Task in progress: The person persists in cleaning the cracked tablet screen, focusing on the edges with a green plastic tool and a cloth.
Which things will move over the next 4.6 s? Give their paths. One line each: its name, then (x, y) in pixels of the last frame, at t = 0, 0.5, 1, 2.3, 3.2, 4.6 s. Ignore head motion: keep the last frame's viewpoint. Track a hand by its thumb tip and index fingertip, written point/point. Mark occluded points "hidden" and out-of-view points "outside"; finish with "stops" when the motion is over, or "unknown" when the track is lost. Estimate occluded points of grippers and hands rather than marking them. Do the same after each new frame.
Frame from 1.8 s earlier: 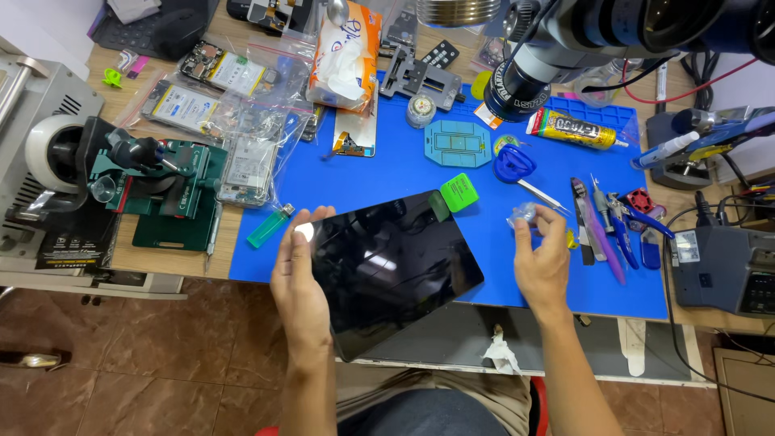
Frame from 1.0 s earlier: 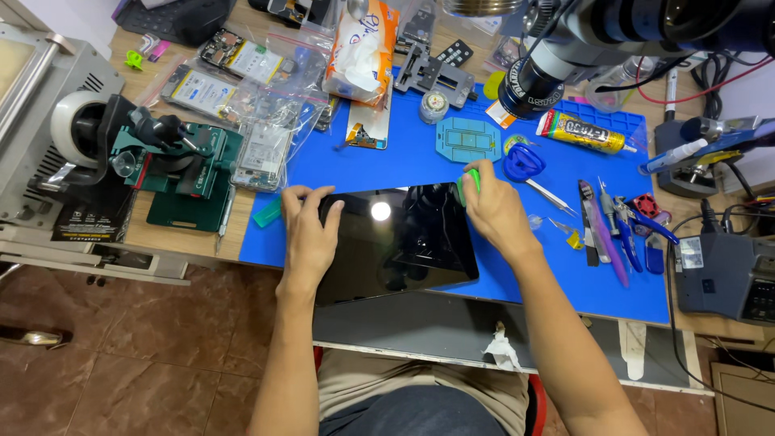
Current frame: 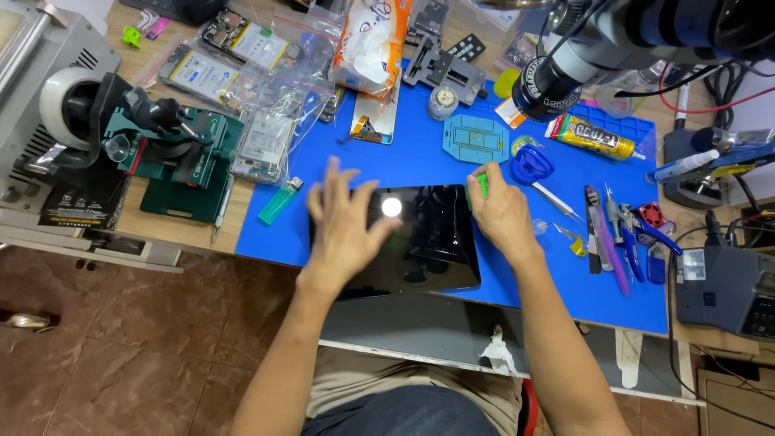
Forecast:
green plastic pry tool: (478, 189) (480, 190) (482, 204) (491, 245) (495, 265) (507, 263)
left hand: (399, 221)/(375, 187) (456, 292)/(439, 241) (455, 289)/(438, 242) (455, 289)/(435, 238) (455, 290)/(435, 237) (315, 272)/(313, 262)
right hand: (469, 182)/(474, 182) (469, 184)/(474, 183) (472, 196)/(474, 196) (481, 236)/(482, 235) (485, 257)/(487, 255) (540, 235)/(552, 229)

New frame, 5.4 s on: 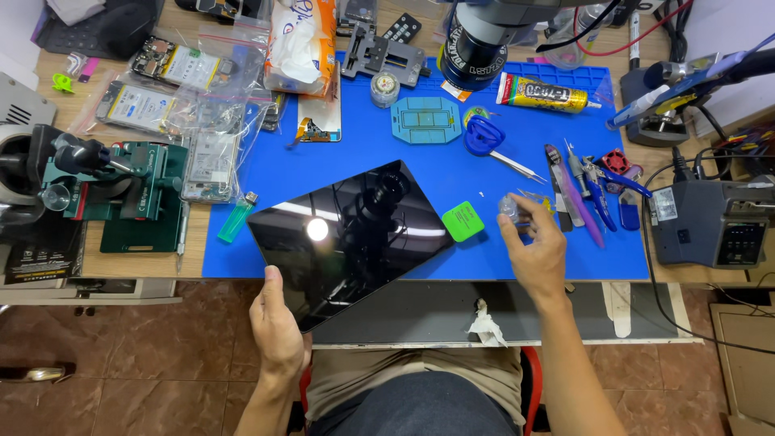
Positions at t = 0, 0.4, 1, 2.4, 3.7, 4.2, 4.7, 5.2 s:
black tablet: (351, 241) (335, 235) (331, 230) (334, 234) (337, 233) (336, 233) (332, 228) (332, 224)
green plastic pry tool: (461, 222) (445, 207) (445, 200) (443, 208) (441, 210) (441, 211) (439, 211) (432, 197)
small clear dropper bottle: (509, 210) (490, 213) (502, 207) (490, 213) (507, 198) stops
left hand: (268, 268)/(303, 259) (253, 265)/(287, 252) (239, 255)/(261, 244) (255, 265)/(282, 250) (288, 272)/(240, 249) (291, 272)/(239, 251) (261, 262)/(233, 238) (264, 253)/(233, 229)
right hand: (503, 218)/(511, 197) (482, 224)/(495, 203) (495, 216)/(508, 197) (483, 220)/(492, 202) (439, 206)/(444, 196) (441, 202)/(440, 187) (431, 203)/(435, 196) (425, 187)/(429, 186)

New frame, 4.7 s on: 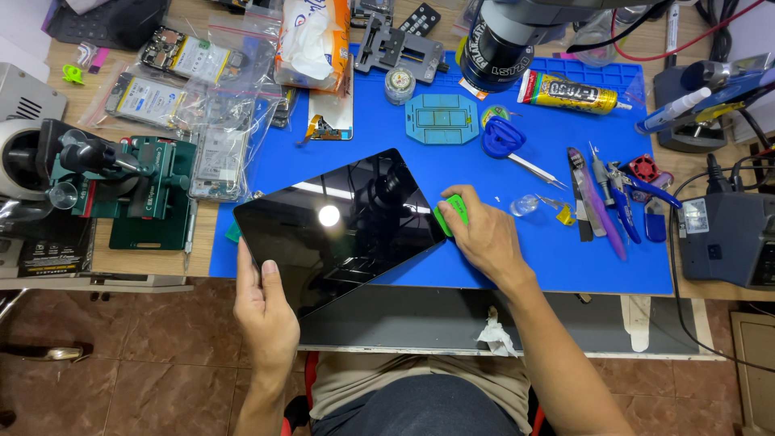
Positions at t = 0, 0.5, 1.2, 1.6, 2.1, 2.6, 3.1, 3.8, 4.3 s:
black tablet: (340, 230) (341, 225) (341, 225) (343, 227) (344, 227) (359, 223) stops
green plastic pry tool: (452, 214) (444, 199) (444, 198) (445, 198) (444, 197) (460, 214) (464, 212) (461, 198) (461, 202)
left hand: (267, 264)/(239, 239) (270, 254)/(239, 228) (265, 251)/(248, 222) (237, 230)/(264, 212) (244, 225)/(256, 204) (285, 213)/(259, 194) (262, 166)/(296, 156) (273, 168)/(295, 164) (270, 174)/(292, 169)
right hand: (443, 207)/(447, 199) (438, 190)/(442, 188) (438, 188)/(442, 187) (438, 188)/(443, 186) (438, 188)/(444, 187) (456, 203)/(461, 202) (460, 193)/(463, 201) (455, 180)/(460, 188) (453, 187)/(458, 192)

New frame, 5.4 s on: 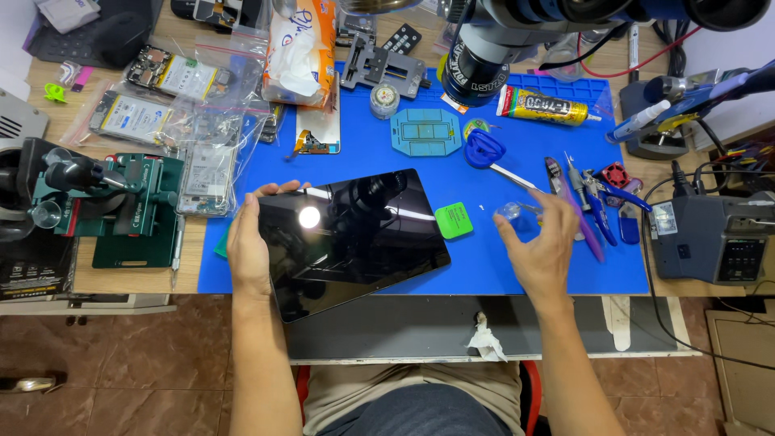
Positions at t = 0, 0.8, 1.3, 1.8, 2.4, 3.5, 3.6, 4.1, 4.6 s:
black tablet: (352, 241) (353, 241) (354, 244) (389, 298) (394, 286) (393, 286) (392, 287) (391, 286) (385, 287)
green plastic pry tool: (453, 220) (476, 228) (500, 254) (457, 224) (434, 193) (428, 192) (428, 193) (431, 194) (424, 193)
left hand: (249, 196)/(279, 189) (252, 197)/(280, 191) (248, 227)/(263, 218) (318, 339)/(340, 337) (341, 314)/(347, 303) (346, 310)/(356, 340) (343, 311)/(352, 339) (339, 308)/(359, 323) (336, 311)/(348, 342)
right hand: (498, 217)/(528, 193) (472, 249)/(476, 210) (486, 273)/(504, 231) (456, 224)/(455, 206) (432, 185)/(430, 178) (422, 184)/(427, 183) (423, 184)/(426, 183) (428, 181)/(428, 177) (510, 193)/(533, 183)

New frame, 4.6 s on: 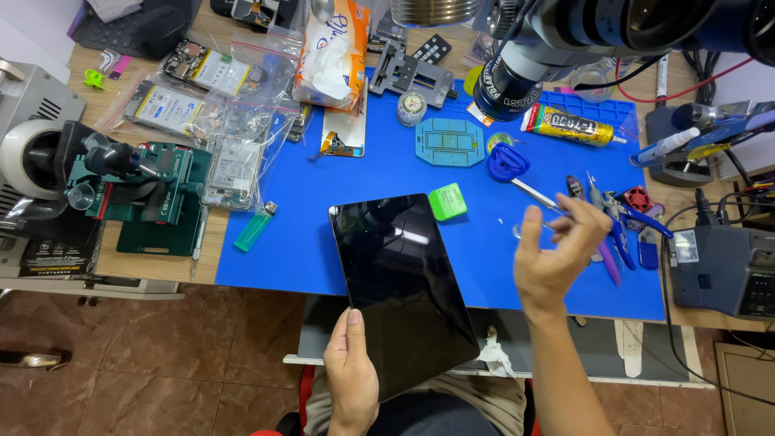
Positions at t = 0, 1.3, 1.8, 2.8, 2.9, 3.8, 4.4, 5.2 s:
black tablet: (402, 293) (403, 288) (403, 288) (400, 287) (398, 287) (389, 285) stops
green plastic pry tool: (447, 202) (434, 195) (433, 195) (436, 195) (435, 195) (431, 194) (432, 195) (428, 190)
small clear dropper bottle: (518, 230) (448, 202) (447, 202) (490, 200) (500, 203) (502, 211) stops
left hand: (352, 313)/(362, 345) (369, 316)/(386, 298) (368, 315)/(386, 301) (357, 314)/(379, 316) (352, 315)/(372, 305) (336, 308)/(320, 277) (339, 307)/(320, 275) (344, 307)/(323, 274)
right hand: (536, 208)/(560, 200) (453, 209)/(450, 191) (451, 209)/(449, 191) (479, 211)/(501, 179) (492, 211)/(503, 191) (434, 183)/(439, 169) (427, 183)/(430, 180) (422, 174)/(428, 179)

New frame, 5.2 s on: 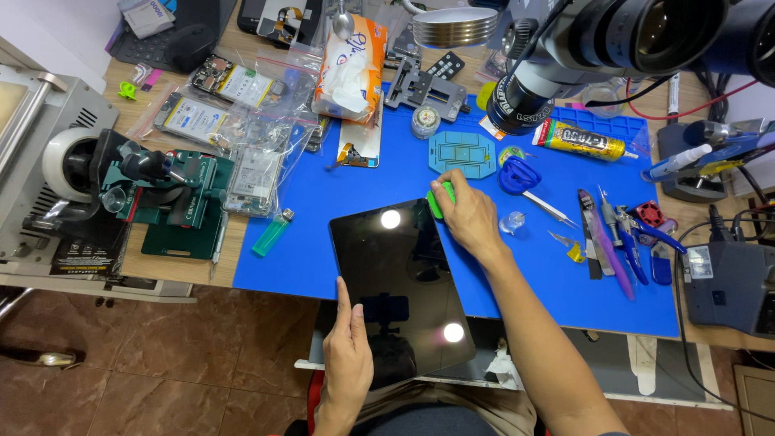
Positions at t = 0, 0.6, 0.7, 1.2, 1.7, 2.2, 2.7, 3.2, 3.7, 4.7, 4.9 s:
green plastic pry tool: (441, 200) (443, 206) (442, 207) (446, 220) (452, 238) (455, 244) (450, 230) (440, 201) (441, 201) (455, 246) (457, 253)
right hand: (436, 184)/(441, 189) (440, 190)/(443, 197) (440, 193)/(443, 200) (443, 205)/(446, 210) (451, 223)/(452, 228) (452, 229)/(454, 232) (450, 215)/(451, 219) (441, 185)/(444, 189) (441, 185)/(444, 189) (454, 231)/(455, 234) (455, 238)/(457, 241)

